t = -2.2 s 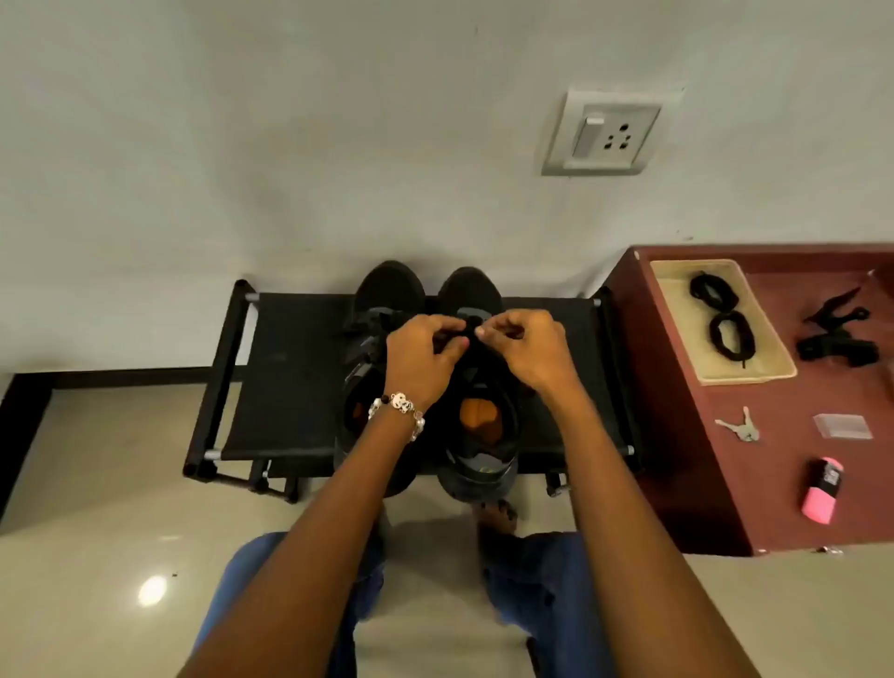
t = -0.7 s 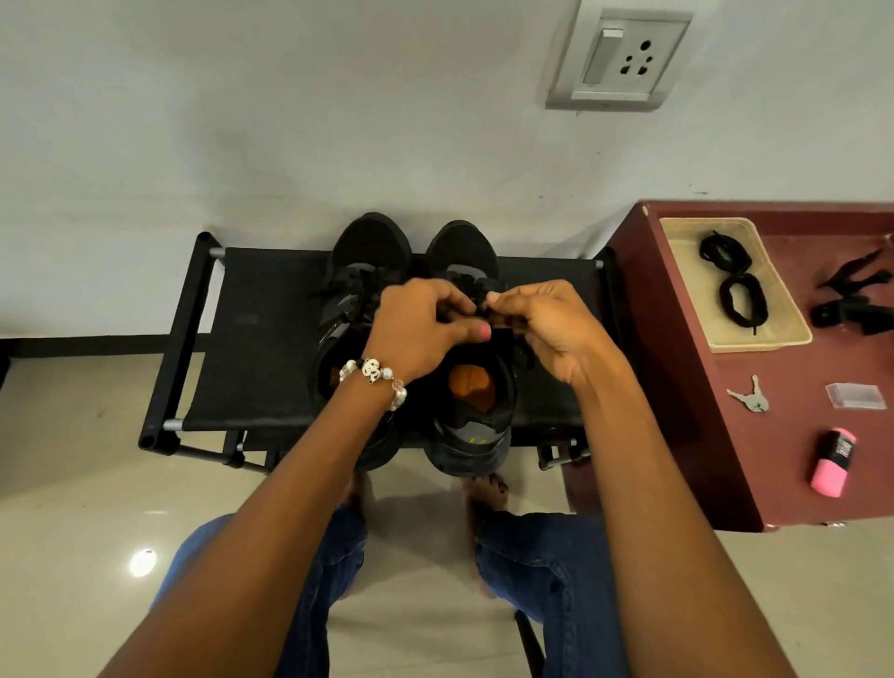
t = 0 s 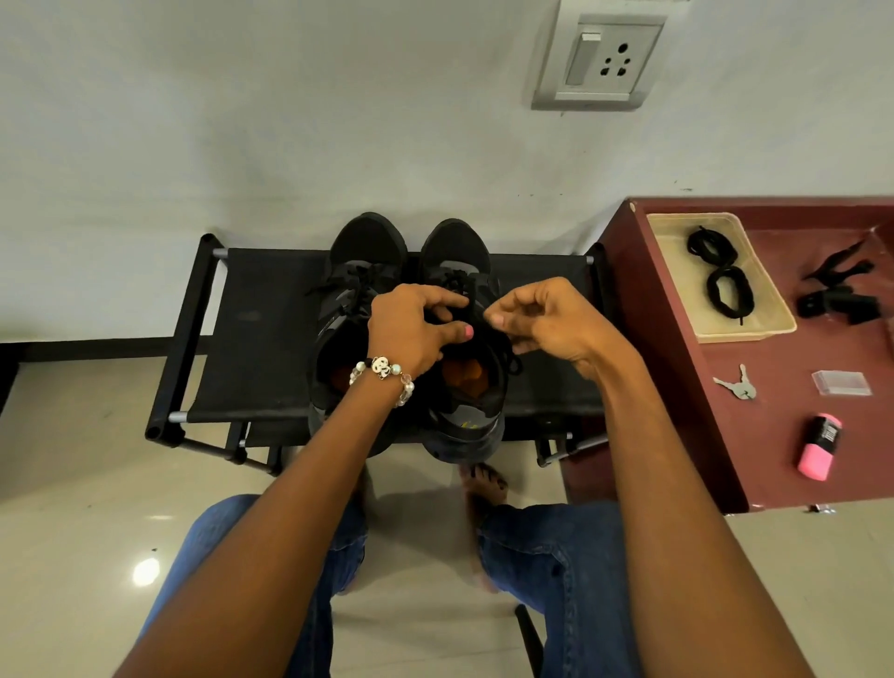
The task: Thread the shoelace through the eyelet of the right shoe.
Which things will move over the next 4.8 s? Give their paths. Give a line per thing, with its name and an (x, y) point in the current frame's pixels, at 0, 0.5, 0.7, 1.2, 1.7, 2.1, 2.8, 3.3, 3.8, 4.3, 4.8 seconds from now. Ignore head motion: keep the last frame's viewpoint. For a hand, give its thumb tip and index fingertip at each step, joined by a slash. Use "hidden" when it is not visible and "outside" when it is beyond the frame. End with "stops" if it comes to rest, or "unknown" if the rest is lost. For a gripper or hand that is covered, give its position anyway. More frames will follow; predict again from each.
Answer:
black shoelace: (486, 316) (500, 307) (542, 272) (543, 310) (482, 308) (538, 301) (480, 299) (465, 288) (477, 312) (473, 310) (471, 304)
left hand: (472, 330)/(465, 299) (473, 333)/(467, 300) (472, 335)/(467, 301) (476, 329)/(467, 297) (473, 330)/(462, 294) (474, 330)/(469, 298) (437, 262)/(443, 267) (423, 248)/(428, 258) (474, 310)/(474, 301) (462, 303)/(457, 297) (452, 305)/(457, 305)
right hand: (488, 323)/(487, 325) (505, 286)/(504, 307) (603, 220)/(587, 233) (565, 247)/(571, 251) (484, 299)/(483, 304) (587, 246)/(583, 253) (497, 303)/(501, 309) (532, 269)/(553, 248) (478, 331)/(480, 319) (474, 334)/(477, 316) (476, 338)/(480, 318)

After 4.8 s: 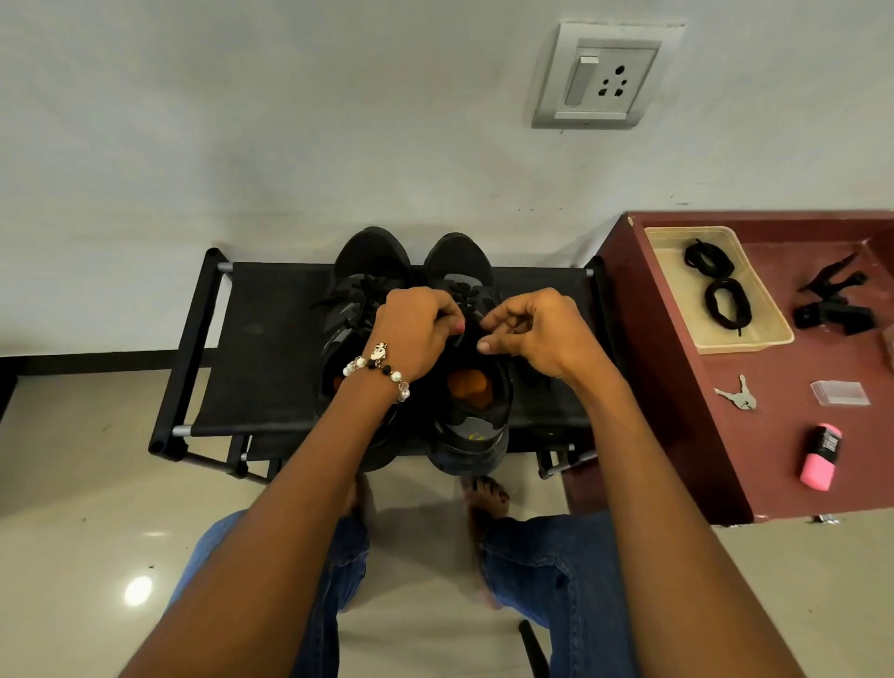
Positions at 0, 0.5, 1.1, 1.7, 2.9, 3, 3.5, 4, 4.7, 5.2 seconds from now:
left hand: (456, 317)/(459, 317) (461, 308)/(455, 311) (462, 311)/(465, 307) (456, 314)/(464, 313) (413, 277)/(399, 250) (427, 267)/(394, 216) (486, 323)/(481, 303) (452, 320)/(464, 294) (467, 331)/(457, 335) (471, 310)/(478, 307)
right hand: (479, 349)/(483, 329) (474, 331)/(472, 320) (471, 332)/(469, 321) (481, 308)/(478, 321) (553, 330)/(572, 341) (527, 311)/(547, 323) (471, 348)/(486, 325) (494, 342)/(503, 323) (488, 343)/(512, 355) (487, 344)/(510, 353)

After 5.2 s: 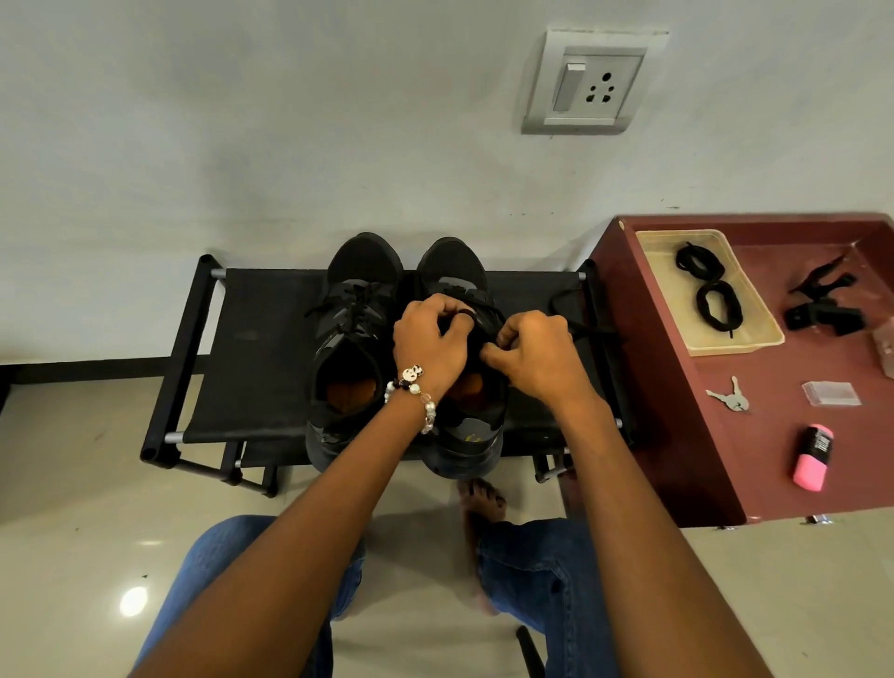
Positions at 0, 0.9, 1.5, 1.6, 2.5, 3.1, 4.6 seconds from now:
black shoelace: (469, 313) (468, 306) (459, 304) (450, 302) (429, 286) (470, 308) (452, 304)
left hand: (463, 314)/(470, 311) (459, 309)/(460, 301) (436, 278)/(444, 288) (418, 281)/(431, 280) (378, 244)/(394, 251) (465, 334)/(459, 326) (431, 272)/(437, 277)

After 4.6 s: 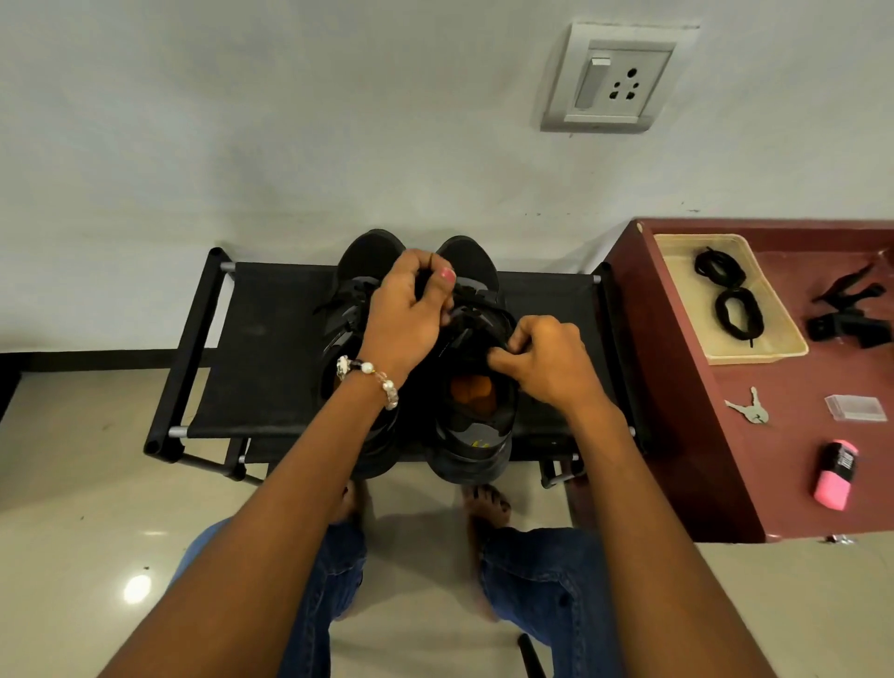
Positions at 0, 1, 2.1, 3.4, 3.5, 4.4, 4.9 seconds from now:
black shoelace: (464, 305) (467, 320) (483, 317) (466, 311) (464, 316) (481, 310) (511, 299)
left hand: (443, 271)/(449, 276) (468, 344)/(456, 336) (466, 339)/(453, 342) (467, 339)/(441, 343) (469, 338)/(443, 338) (464, 341)/(440, 348) (463, 344)/(438, 353)
right hand: (490, 355)/(515, 358) (474, 340)/(466, 310) (519, 304)/(511, 303) (473, 316)/(476, 307) (467, 340)/(467, 323) (496, 315)/(496, 298) (559, 265)/(544, 276)

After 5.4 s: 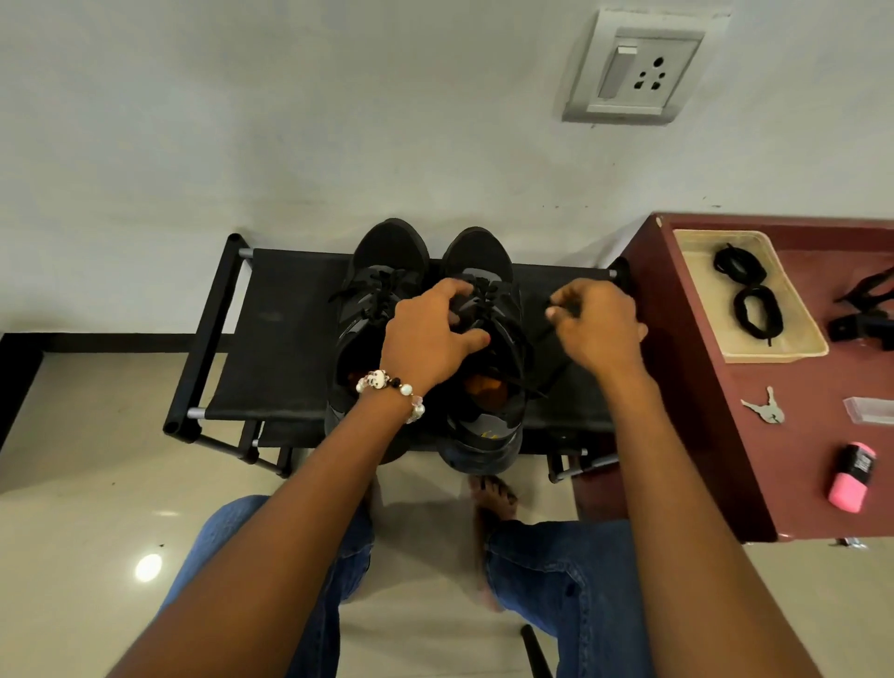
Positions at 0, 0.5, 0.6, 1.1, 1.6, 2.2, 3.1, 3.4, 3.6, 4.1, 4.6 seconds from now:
black shoelace: (524, 328) (487, 303) (490, 300) (499, 304) (504, 312) (499, 304) (495, 291) (495, 296) (479, 293) (499, 296) (468, 291)
left hand: (488, 327)/(470, 285) (481, 318)/(476, 307) (482, 319)/(478, 311) (487, 290)/(502, 281) (489, 304)/(494, 294) (480, 317)/(478, 314) (487, 303)/(493, 276) (490, 295)/(483, 291) (458, 280)/(457, 287) (488, 294)/(481, 291) (435, 272)/(455, 267)
right hand: (550, 310)/(548, 306) (512, 332)/(514, 344) (512, 333)/(517, 343) (501, 339)/(518, 346) (512, 338)/(524, 356) (512, 339)/(521, 354) (508, 339)/(521, 354) (504, 338)/(513, 340) (504, 338)/(517, 342) (499, 335)/(517, 336) (500, 336)/(513, 343)

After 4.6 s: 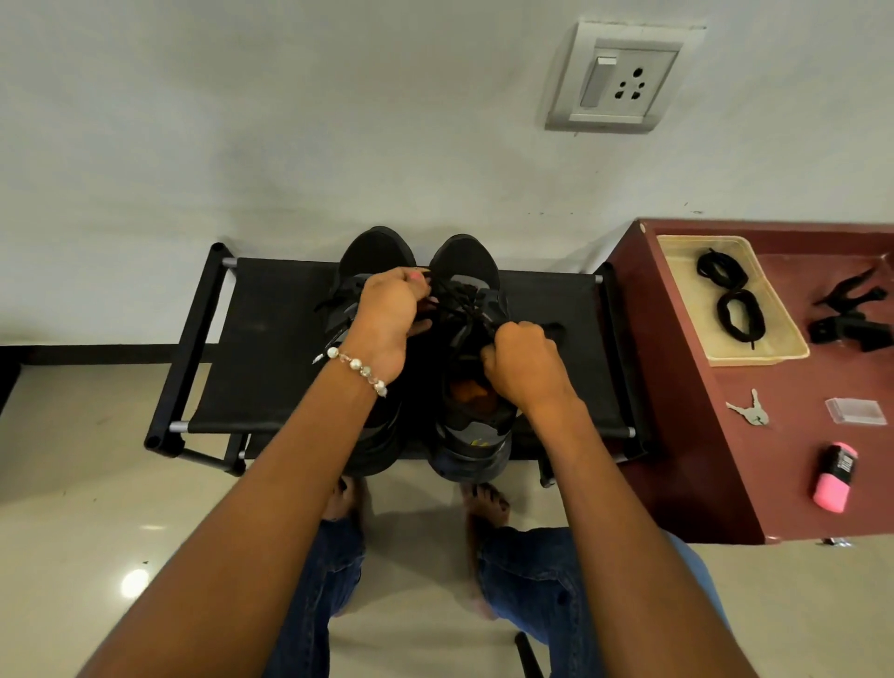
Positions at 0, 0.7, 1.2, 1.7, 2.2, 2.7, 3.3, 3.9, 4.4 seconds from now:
black shoelace: (455, 299) (476, 303) (462, 295) (484, 304) (457, 306) (487, 303) (460, 290) (484, 300) (465, 297)
left hand: (422, 281)/(442, 275) (467, 294)/(463, 308) (483, 297)/(480, 286) (467, 301)/(455, 315) (399, 221)/(403, 229) (473, 322)/(463, 323) (478, 287)/(473, 272) (465, 355)/(460, 338) (441, 285)/(431, 271)
right hand: (488, 343)/(502, 350) (489, 344)/(500, 355) (491, 344)/(501, 348) (492, 343)/(502, 350) (488, 342)/(502, 344) (489, 343)/(501, 347) (492, 346)/(503, 349) (490, 347)/(502, 352) (478, 339)/(498, 311)

